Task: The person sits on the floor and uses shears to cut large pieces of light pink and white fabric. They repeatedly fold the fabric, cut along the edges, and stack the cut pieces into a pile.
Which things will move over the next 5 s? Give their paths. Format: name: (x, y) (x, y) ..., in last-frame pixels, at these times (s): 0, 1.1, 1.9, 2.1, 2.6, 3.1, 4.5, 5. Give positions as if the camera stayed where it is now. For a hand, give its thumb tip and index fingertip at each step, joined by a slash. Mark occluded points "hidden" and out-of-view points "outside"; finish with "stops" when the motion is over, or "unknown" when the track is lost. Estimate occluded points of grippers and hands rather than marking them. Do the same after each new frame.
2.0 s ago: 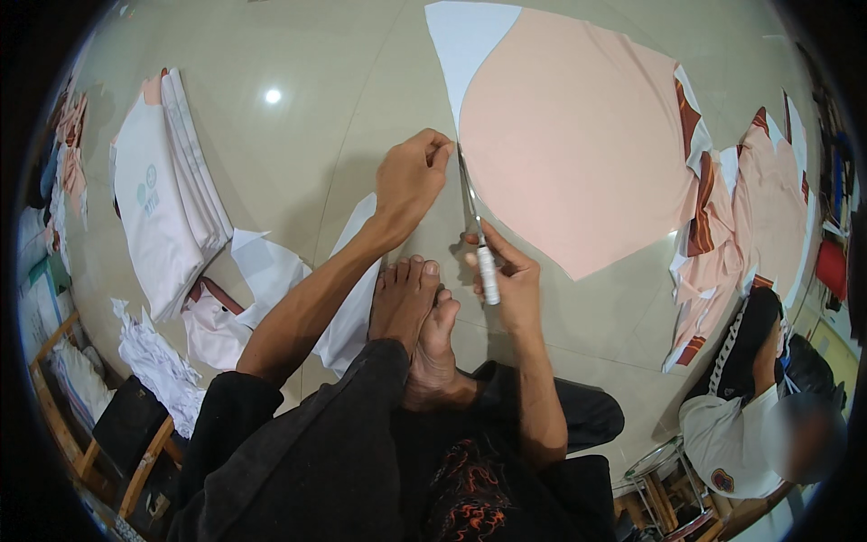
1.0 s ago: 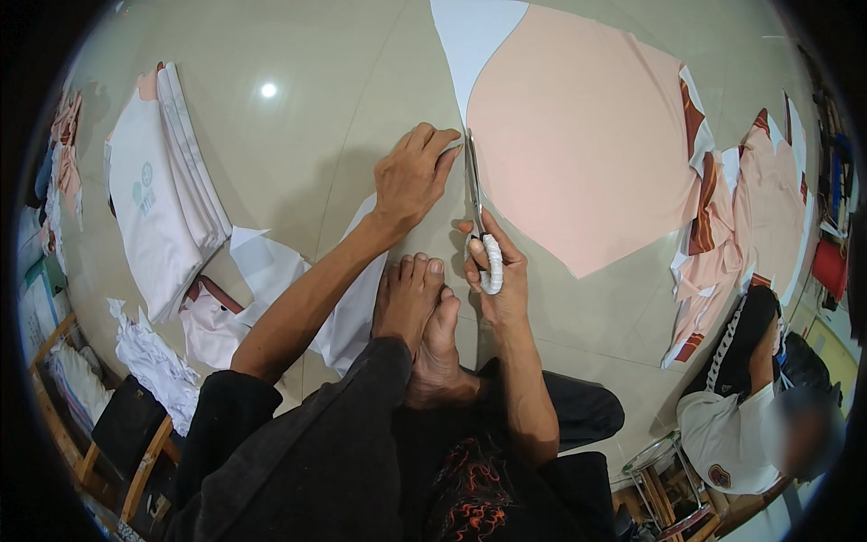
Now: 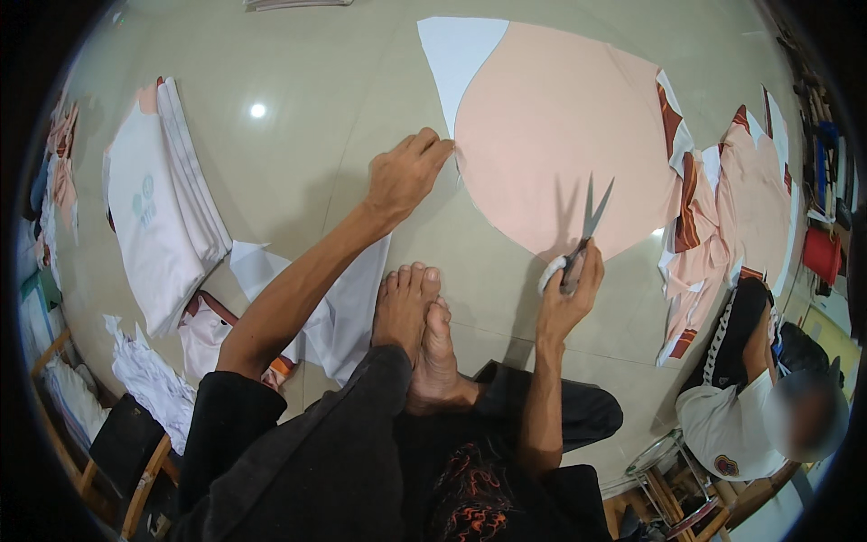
white-handled shears: (580, 247) (487, 275) (482, 274) (479, 276) (470, 251) (466, 225) (472, 188) (482, 170)
pink fabric sleeve panel: (562, 138) (572, 184) (569, 185) (570, 184) (573, 183) (572, 179) (572, 168) (572, 168)
left hand: (446, 159)/(450, 147) (457, 232)/(458, 228) (459, 233)/(458, 227) (455, 232)/(453, 230) (435, 227)/(432, 226) (430, 230)/(429, 228) (443, 162)/(443, 116) unknown
right hand: (562, 273)/(589, 245) (480, 301)/(488, 263) (472, 299)/(484, 261) (470, 299)/(480, 263) (454, 267)/(470, 236) (453, 238)/(466, 217) (453, 195)/(471, 180) (465, 178)/(482, 161)

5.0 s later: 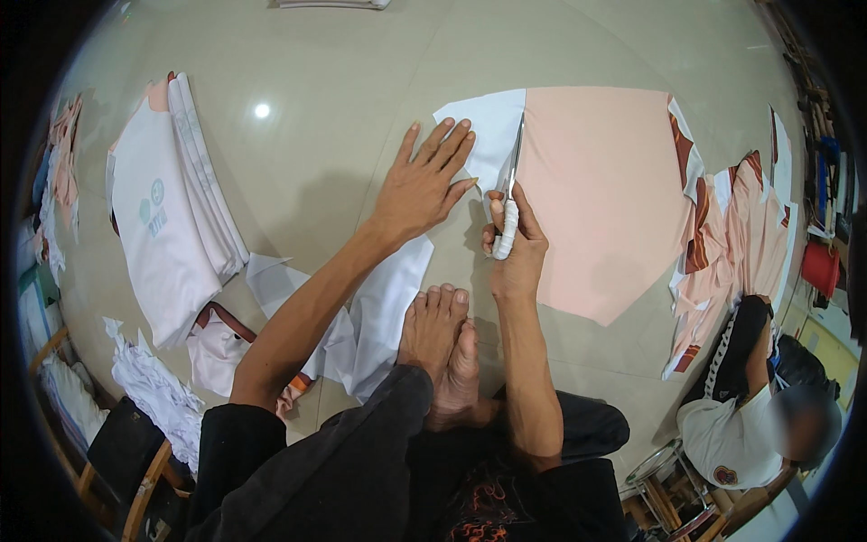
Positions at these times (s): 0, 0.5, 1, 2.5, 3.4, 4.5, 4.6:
white-handled shears: (511, 192) (524, 161) (661, 212) (713, 32) (613, 260) stops
pink fabric sleeve panel: (603, 198) (603, 198) (601, 195) outside stops
white fabric offcuts: (359, 318) (359, 318) (347, 327) (314, 455) (311, 436) hidden hidden
right hand: (496, 201)/(509, 182) (511, 165)/(519, 150) (636, 223)/(663, 211) (702, 41)/(718, 27) (616, 271)/(631, 255) (604, 266)/(619, 254) (603, 268)/(617, 255)

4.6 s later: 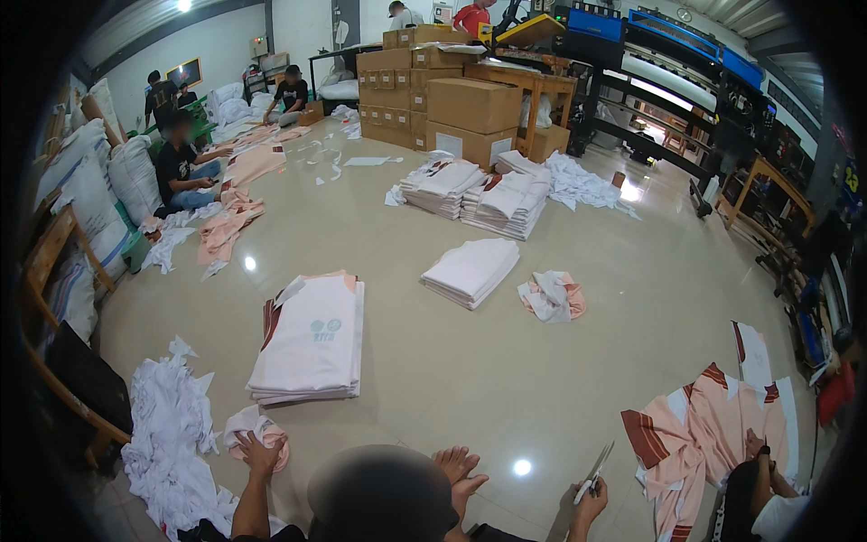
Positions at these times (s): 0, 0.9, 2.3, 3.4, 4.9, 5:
crumpled pink fabric piece with orange stripe: (257, 436) (491, 72) (512, 165) stops
large stack of fabric panels with teal logo: (310, 337) (310, 337) (310, 337) (314, 353) stops
small stack of folded white fabric: (470, 271) (470, 271) (470, 271) (470, 275) (299, 279) (309, 315)
left hand: (279, 445)/(247, 429) (463, 33)/(442, 17) (427, 455)/(430, 434) (271, 345)/(260, 349) (263, 322)/(265, 316) (280, 360)/(278, 361)
right hand: (584, 485)/(597, 477) (584, 483)/(592, 479) (587, 498)/(603, 484) (481, 287)/(497, 301) (317, 309)/(331, 310) (324, 348)/(342, 353)

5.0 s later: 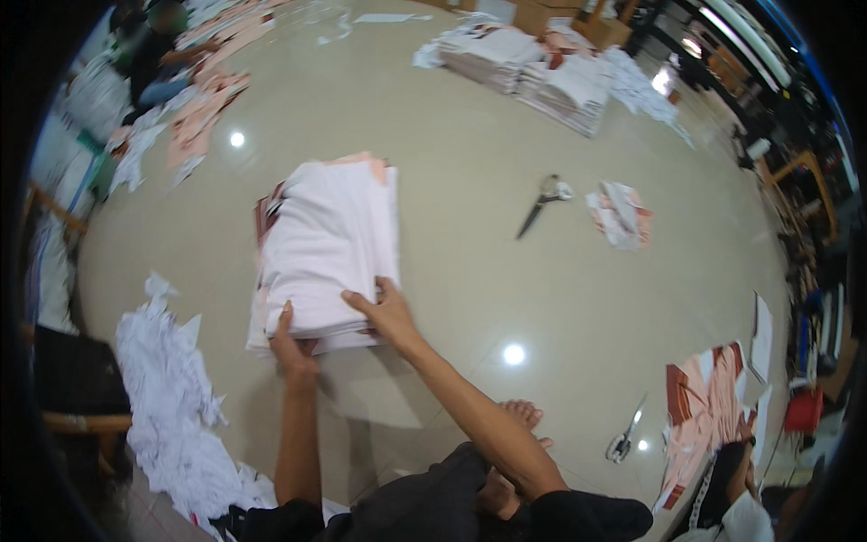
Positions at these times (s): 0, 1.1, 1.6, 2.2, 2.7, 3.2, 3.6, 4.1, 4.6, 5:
large stack of fabric panels with teal logo: (325, 271) (329, 257) (341, 250) (432, 179) (477, 106) (484, 125) stops
small stack of folded white fabric: (325, 247) (313, 241) (334, 232) (444, 143) (488, 82) (497, 100) stops
pink fabric panel with white corners and red cuff: (691, 386) (691, 386) (691, 386) (691, 386) (691, 386) (692, 392) (608, 354) (587, 325) (570, 397) (566, 384)
left hand: (282, 304)/(278, 299) (238, 293)/(251, 296) (267, 281)/(278, 282) (387, 192)/(378, 190) (430, 129)/(428, 128) (452, 278)/(444, 256) (518, 341)/(509, 327) (533, 390)/(527, 388) (568, 328)/(582, 303) (532, 283)/(523, 284)
right hand: (347, 286)/(369, 279) (372, 294)/(400, 288) (538, 315)/(533, 307) (551, 321)/(543, 316) (531, 328)/(532, 321) (661, 368)/(667, 366) (507, 358)/(507, 345) (568, 372)/(574, 374) (610, 442)/(619, 438) (633, 418)/(637, 420)

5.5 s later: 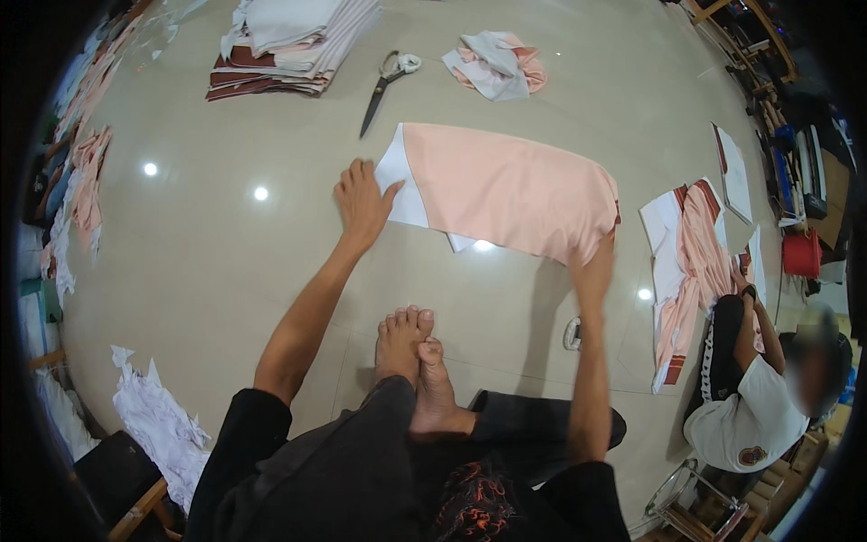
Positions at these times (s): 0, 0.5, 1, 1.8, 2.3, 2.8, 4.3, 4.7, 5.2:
pink fabric panel with white corners and red cuff: (501, 190) (488, 204) (530, 171) (521, 191) (505, 199) (508, 199) (473, 244) (473, 244) (467, 250)
left hand: (380, 174)/(365, 167) (337, 203)/(333, 199) outside (356, 215)/(359, 214) (435, 107)/(431, 86) (461, 77)/(450, 72) (366, 263)/(367, 252) (365, 267)/(366, 253) (374, 266)/(367, 240)
right hand: (574, 244)/(597, 228) (576, 257)/(580, 244) (679, 208)/(685, 198) (634, 300)/(629, 278) (628, 230)/(632, 213) (636, 212)/(639, 207) (608, 280)/(611, 271) (606, 282)/(610, 271) (600, 316)/(611, 308)

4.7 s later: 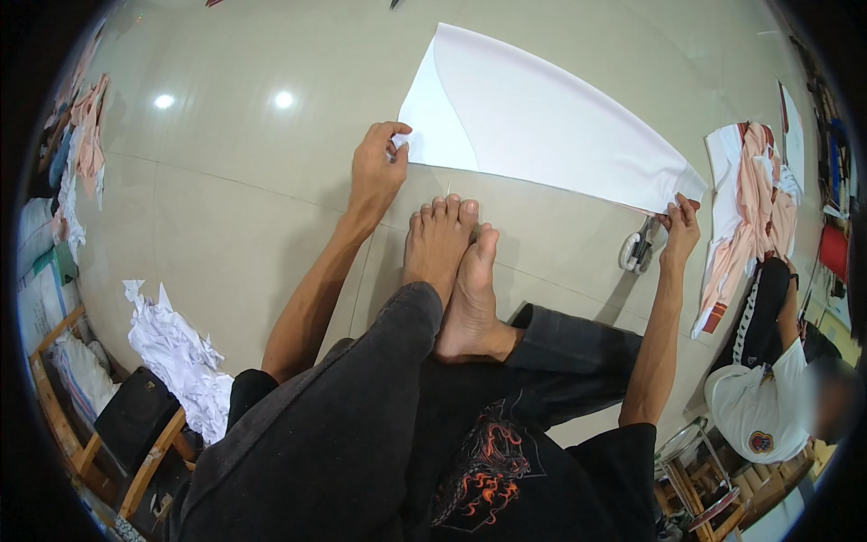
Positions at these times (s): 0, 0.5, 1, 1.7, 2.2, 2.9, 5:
white-handled shears: (638, 248) (638, 248) (628, 265) (669, 182) (619, 249) (539, 246) (537, 199)
pink fabric panel with white corners and red cuff: (542, 125) (543, 126) (540, 116) (565, 121) (593, 146) (585, 149) hidden
left hand: (404, 147)/(406, 131) (415, 146)/(409, 117) (428, 149)/(412, 108) (466, 142)/(460, 99) (504, 155)/(500, 108) (484, 160)/(466, 105) unknown
right hand: (670, 205)/(675, 195) (661, 240)/(672, 235) (615, 292)/(652, 268) (653, 198)/(678, 176) (609, 262)/(628, 237) (536, 266)/(536, 235) (529, 219)/(533, 192)

